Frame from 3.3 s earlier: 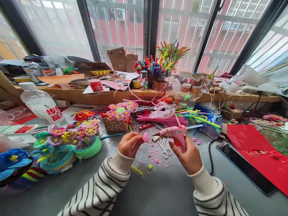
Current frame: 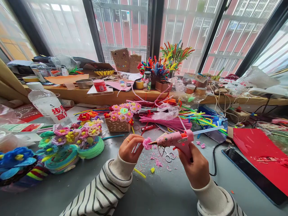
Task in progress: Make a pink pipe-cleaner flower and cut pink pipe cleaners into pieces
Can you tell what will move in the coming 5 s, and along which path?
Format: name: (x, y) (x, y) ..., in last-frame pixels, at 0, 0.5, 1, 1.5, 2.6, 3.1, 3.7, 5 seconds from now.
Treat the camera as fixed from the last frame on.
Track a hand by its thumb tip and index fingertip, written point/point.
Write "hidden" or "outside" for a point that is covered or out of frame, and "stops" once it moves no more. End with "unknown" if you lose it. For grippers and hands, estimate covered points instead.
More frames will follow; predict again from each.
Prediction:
pink pipe-cleaner flower: (147, 144) (147, 144) (147, 144) (147, 144) (148, 144) (145, 145) (142, 138) (157, 149)
pink hot glue gun: (178, 140) (179, 140) (178, 140) (177, 140) (178, 145) (178, 139) (190, 143) (198, 146)
small yellow pipe-cleaner ball: (153, 170) (153, 170) (153, 170) (153, 170) (153, 170) (153, 170) (153, 170) (161, 149)
left hand: (143, 144)/(145, 142) (144, 144)/(146, 143) (144, 144)/(146, 143) (144, 144)/(146, 143) (143, 143)/(144, 144) (143, 146)/(142, 147) (141, 140)/(140, 139) (151, 149)/(155, 149)
right hand: (181, 151)/(184, 143) (182, 151)/(185, 143) (175, 151)/(182, 145) (177, 151)/(182, 146) (180, 153)/(182, 144) (180, 146)/(186, 138) (186, 147)/(190, 142) (166, 151)/(164, 153)

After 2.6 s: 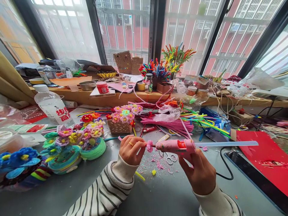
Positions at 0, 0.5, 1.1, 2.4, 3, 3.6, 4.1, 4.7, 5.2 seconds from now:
pink pipe-cleaner flower: (149, 146) (147, 147) (144, 139) (158, 151) stops
pink hot glue gun: (179, 147) (181, 142) (192, 146) (200, 149) stops
small yellow pipe-cleaner ball: (154, 172) (154, 172) (154, 172) (162, 152) (161, 154) stops
left hand: (144, 145)/(145, 146) (144, 148)/(144, 149) (142, 142)/(142, 141) (152, 151)/(156, 151) stops
right hand: (181, 156)/(184, 147) (182, 148)/(187, 141) (187, 150)/(192, 145) (167, 154)/(165, 155) (166, 155)/(162, 154) (167, 155)/(163, 153) (166, 155)/(164, 156) stops

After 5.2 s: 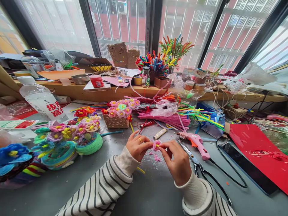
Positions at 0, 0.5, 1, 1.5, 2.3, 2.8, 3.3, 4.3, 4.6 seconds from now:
pink pipe-cleaner flower: (156, 145) (156, 146) (156, 146) (156, 146) (144, 140) (152, 147) (154, 151) stops
small yellow pipe-cleaner ball: (158, 146) (158, 146) (158, 147) (158, 148) (146, 140) (154, 146) hidden hidden (155, 150)
left hand: (150, 145)/(154, 146) (149, 145)/(155, 146) (147, 145)/(155, 145) (147, 146)/(155, 146) (142, 140)/(146, 138) (148, 144)/(149, 144) (152, 149)/(153, 147) (152, 150)/(153, 151) (151, 149)/(153, 147)
right hand: (163, 149)/(160, 149) (163, 149)/(160, 150) (163, 149)/(160, 149) (162, 150)/(159, 150) (173, 147)/(171, 139) (165, 151)/(161, 151) (160, 151)/(157, 154) (158, 152)/(155, 155) (161, 151)/(162, 156)

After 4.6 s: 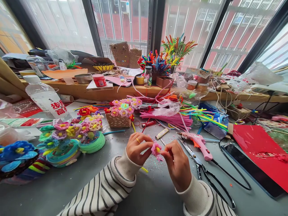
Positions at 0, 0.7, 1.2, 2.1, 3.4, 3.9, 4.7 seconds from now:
pink pipe-cleaner flower: (156, 149) (144, 138) (140, 130) (142, 131) (142, 130) (136, 128) (141, 129)
small silver scissors: (163, 143) (163, 143) (163, 143) (168, 152) (152, 173) (150, 166) (152, 171)
small yellow pipe-cleaner ball: (158, 149) (143, 135) (136, 121) (140, 122) (141, 120) (133, 119) (138, 121)
left hand: (154, 148)/(156, 147) (147, 143)/(150, 141) (142, 133)/(142, 132) (147, 136)/(143, 133) (146, 135)/(144, 131) (143, 132)/(139, 130) (147, 135)/(142, 134)
right hand: (164, 150)/(165, 155) (160, 152)/(157, 153) (169, 142)/(165, 145) (176, 155)/(175, 155) (152, 186)/(152, 185) (147, 176)/(157, 178) (148, 181)/(153, 180)

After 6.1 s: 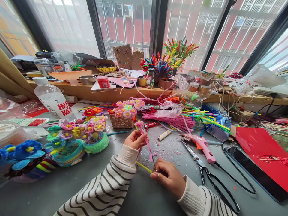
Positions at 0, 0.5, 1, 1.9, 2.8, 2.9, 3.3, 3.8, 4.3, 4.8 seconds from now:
pink pipe-cleaner flower: (142, 130) (145, 131) (141, 130) (146, 132) (145, 131) (147, 132) (147, 132) (147, 132) (143, 130) (148, 132)
small yellow pipe-cleaner ball: (139, 122) (143, 122) (138, 121) (145, 123) (144, 122) (146, 123) (146, 124) (146, 122) (141, 122) (147, 124)
left hand: (149, 135)/(143, 134) (151, 137)/(146, 135) (147, 135)/(142, 134) (152, 138)/(148, 137) (150, 137)/(147, 136) (152, 139)/(149, 138) (153, 139)/(149, 139) (150, 136)/(147, 138) (146, 134)/(144, 135) (150, 137)/(148, 140)
right hand: (151, 174)/(159, 178) (156, 177)/(157, 181) (151, 172)/(161, 177) (155, 178)/(156, 181) (160, 177)/(151, 181) (159, 180)/(151, 183) (151, 179)/(160, 179) (152, 179)/(160, 180) (149, 174)/(162, 178) (156, 181)/(156, 181)

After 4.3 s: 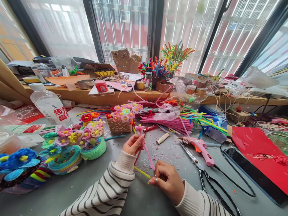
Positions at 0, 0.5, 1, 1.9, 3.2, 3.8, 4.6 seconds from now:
pink pipe-cleaner flower: (141, 135) (146, 137) (141, 135) (146, 137) (146, 137) (148, 139) (149, 137)
small yellow pipe-cleaner ball: (140, 126) (145, 128) (140, 126) (147, 128) (146, 129) (149, 131) (149, 129)
left hand: (144, 139)/(142, 140) (148, 142)/(146, 145) (144, 139)/(142, 142) (149, 142)/(146, 145) (148, 141)/(147, 145) (150, 143)/(150, 147) (150, 142)/(150, 146)
right hand: (148, 181)/(161, 184) (154, 188)/(155, 188) (149, 179)/(163, 183) (151, 186)/(161, 186) (152, 179)/(160, 186) (155, 184)/(155, 188) (151, 181)/(160, 184)

